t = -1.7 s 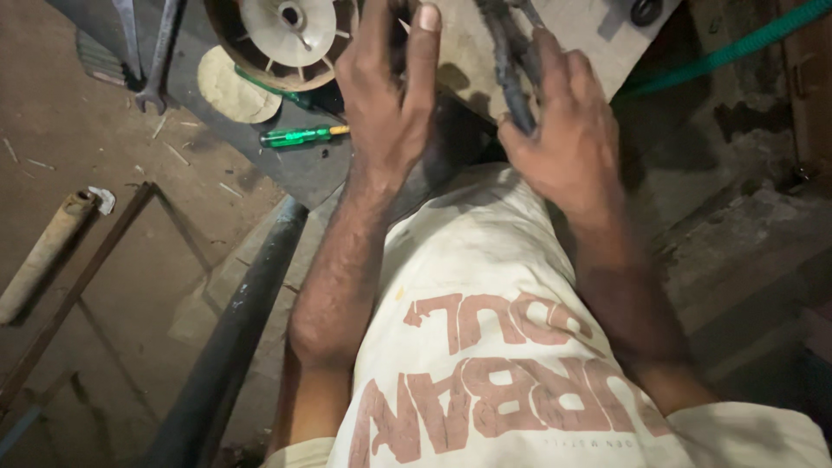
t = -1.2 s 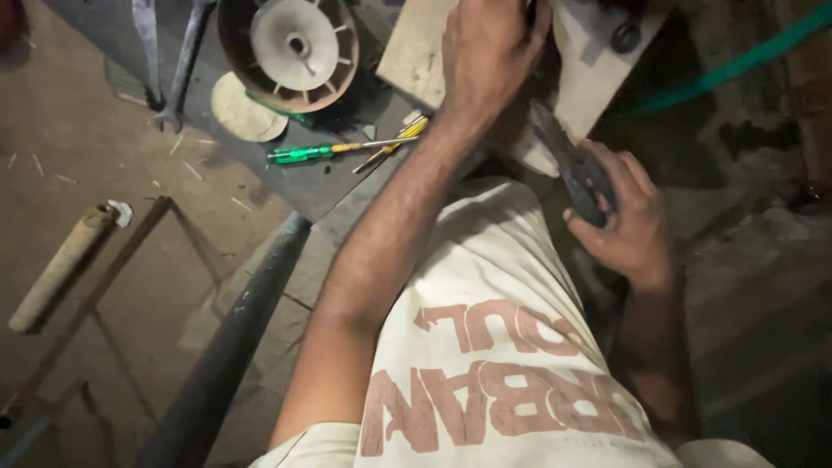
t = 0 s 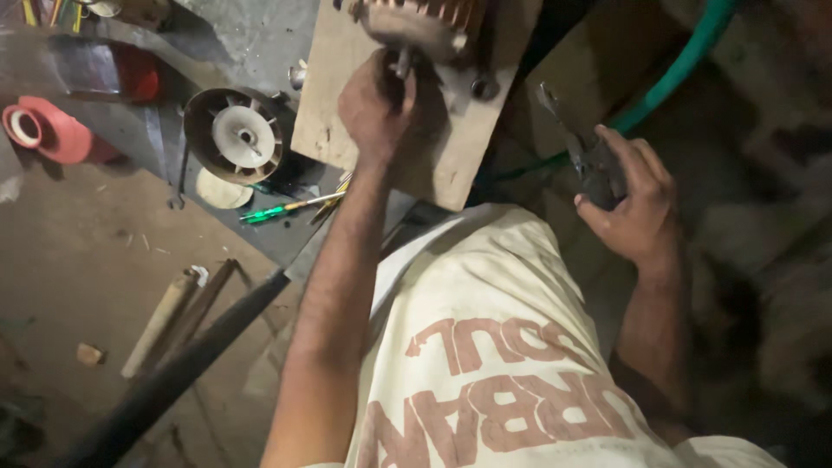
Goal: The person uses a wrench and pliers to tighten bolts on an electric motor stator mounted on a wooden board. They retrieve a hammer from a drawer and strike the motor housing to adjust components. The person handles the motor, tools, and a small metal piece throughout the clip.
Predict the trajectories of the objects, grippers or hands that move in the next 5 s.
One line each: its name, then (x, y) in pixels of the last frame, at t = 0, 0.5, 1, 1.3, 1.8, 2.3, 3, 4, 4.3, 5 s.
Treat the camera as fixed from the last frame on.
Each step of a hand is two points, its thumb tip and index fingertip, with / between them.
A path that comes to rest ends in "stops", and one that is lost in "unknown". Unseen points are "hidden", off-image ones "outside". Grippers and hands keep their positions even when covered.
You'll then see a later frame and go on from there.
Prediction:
black-handled pliers: (582, 149) (589, 84) (505, 119) (525, 119) (554, 76) (576, 57) (581, 59) (575, 61) (575, 61) (567, 62)
left hand: (413, 71)/(394, 52) (404, 87)/(378, 66) (402, 87)/(372, 64) (409, 91)/(372, 69) (407, 87)/(375, 66) (416, 81)/(391, 59) (424, 79)/(376, 48) (427, 76)/(385, 53) stops
right hand: (582, 201)/(600, 132) (594, 144)/(601, 66) (548, 155)/(544, 101) (545, 151)/(547, 85) (551, 145)/(560, 85) (555, 134)/(567, 91) (561, 134)/(567, 89) (558, 130)/(570, 106) stops

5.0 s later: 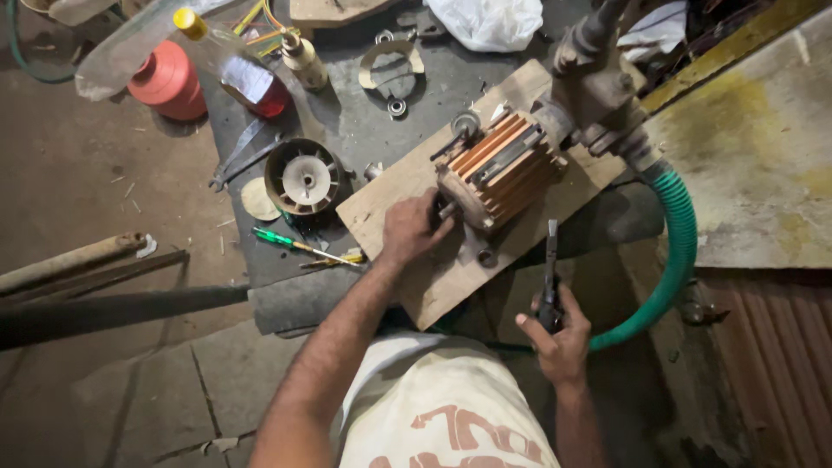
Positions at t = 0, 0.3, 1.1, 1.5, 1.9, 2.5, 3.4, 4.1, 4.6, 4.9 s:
black-handled pliers: (550, 277) (548, 284) (549, 305) (534, 316) (524, 330) (517, 346) (414, 266) (413, 274) stops
right hand: (521, 317)/(536, 305) (521, 323)/(535, 303) (520, 346)/(541, 307) (509, 360)/(531, 312) (500, 375)/(523, 326) (493, 396)/(515, 345) (420, 306)/(434, 261) (458, 387)/(463, 365) (611, 435)/(617, 419) outside/(800, 457)

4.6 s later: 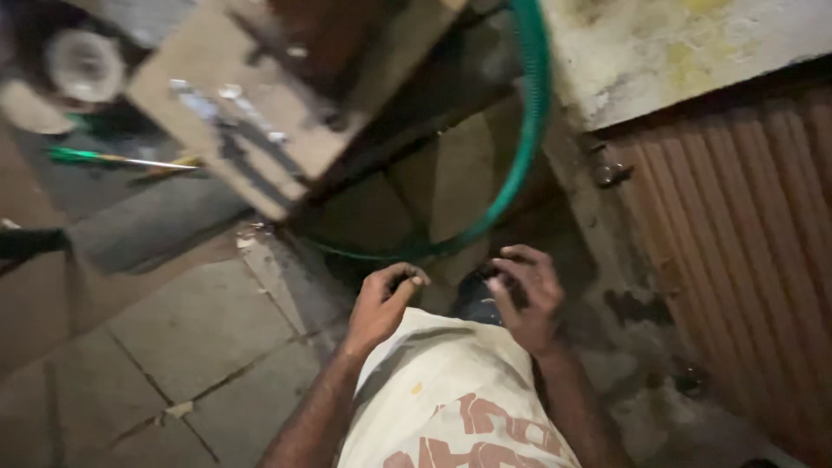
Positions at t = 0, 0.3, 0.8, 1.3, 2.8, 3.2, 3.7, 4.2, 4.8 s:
left hand: (415, 280)/(420, 282) (591, 245)/(594, 246) (618, 131)/(625, 134) outside outside outside outside outside outside
right hand: (509, 285)/(512, 269) (675, 276)/(677, 261) (748, 123)/(750, 108) outside outside outside outside stops

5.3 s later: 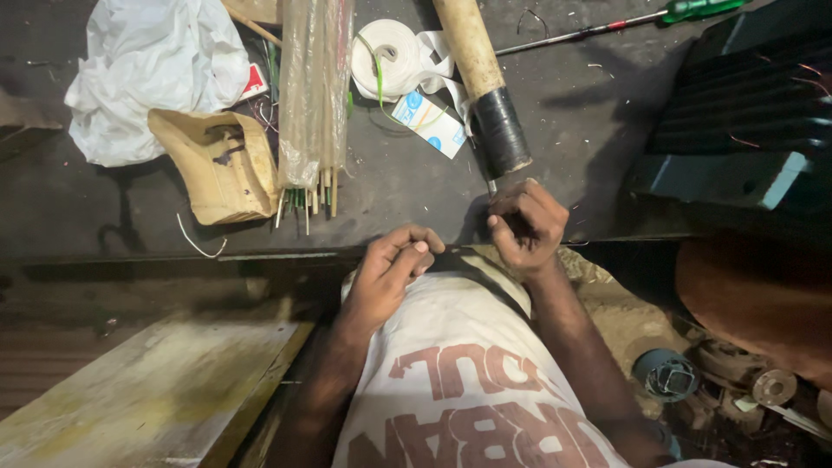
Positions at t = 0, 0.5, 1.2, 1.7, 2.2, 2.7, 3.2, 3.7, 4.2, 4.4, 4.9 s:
left hand: (424, 247)/(437, 251) (411, 237)/(423, 241) (410, 234)/(390, 163) (415, 246)/(389, 173) (415, 245)/(389, 177) (413, 246)/(391, 180) (410, 247)/(391, 182) (409, 248)/(392, 188) (411, 248)/(395, 189) (412, 248)/(400, 192) (412, 247)/(395, 188)

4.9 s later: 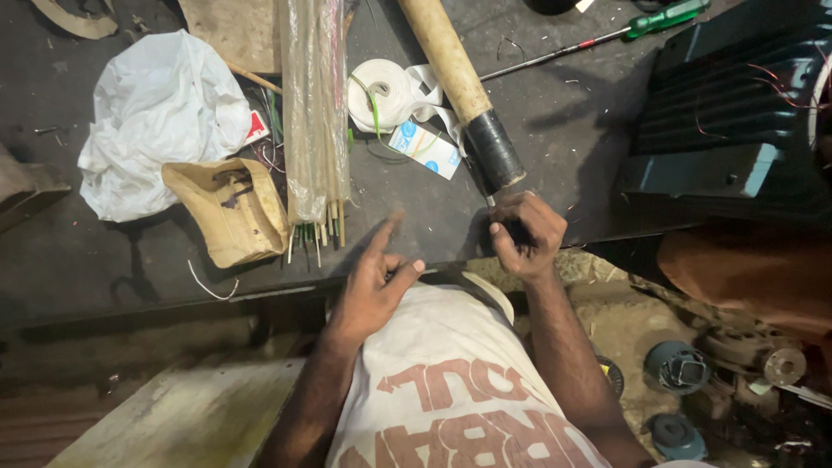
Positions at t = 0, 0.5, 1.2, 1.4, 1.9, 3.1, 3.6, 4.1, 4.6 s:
short curved white wire: (208, 291) (208, 291) (208, 291) (208, 291) (208, 291) (208, 291) (218, 276) (238, 242) (227, 264)
left hand: (419, 267)/(397, 212) (407, 268)/(411, 217) (407, 272)/(430, 245) (414, 281)/(440, 255) (424, 286)/(428, 272) (80, 279)/(95, 239) (81, 285)/(101, 256) (94, 287)/(105, 258) (112, 275)/(129, 263)
right hand: (497, 226)/(500, 216) (496, 224)/(499, 216) (500, 223)/(504, 217) (505, 227)/(507, 220) (496, 213)/(518, 185) (296, 308)/(299, 277) (262, 296)/(248, 286) (272, 269)/(284, 257) (269, 285)/(278, 276)

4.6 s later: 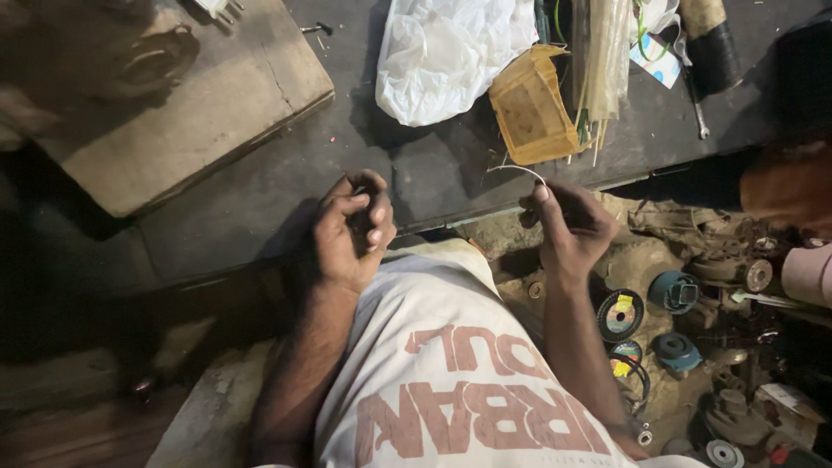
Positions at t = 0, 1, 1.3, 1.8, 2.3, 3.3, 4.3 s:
short curved white wire: (519, 168) (489, 192) (520, 178) (535, 184) (462, 166) stops
left hand: (360, 200)/(376, 186) (443, 201)/(454, 190) (443, 194)/(451, 183) (425, 197)/(449, 159) (351, 259)/(364, 233) outside outside
right hand: (542, 189)/(541, 183) (517, 215)/(523, 203) (523, 210)/(530, 200) (539, 204)/(544, 192) (502, 193)/(511, 168) (412, 275)/(400, 230) (357, 346)/(313, 326)

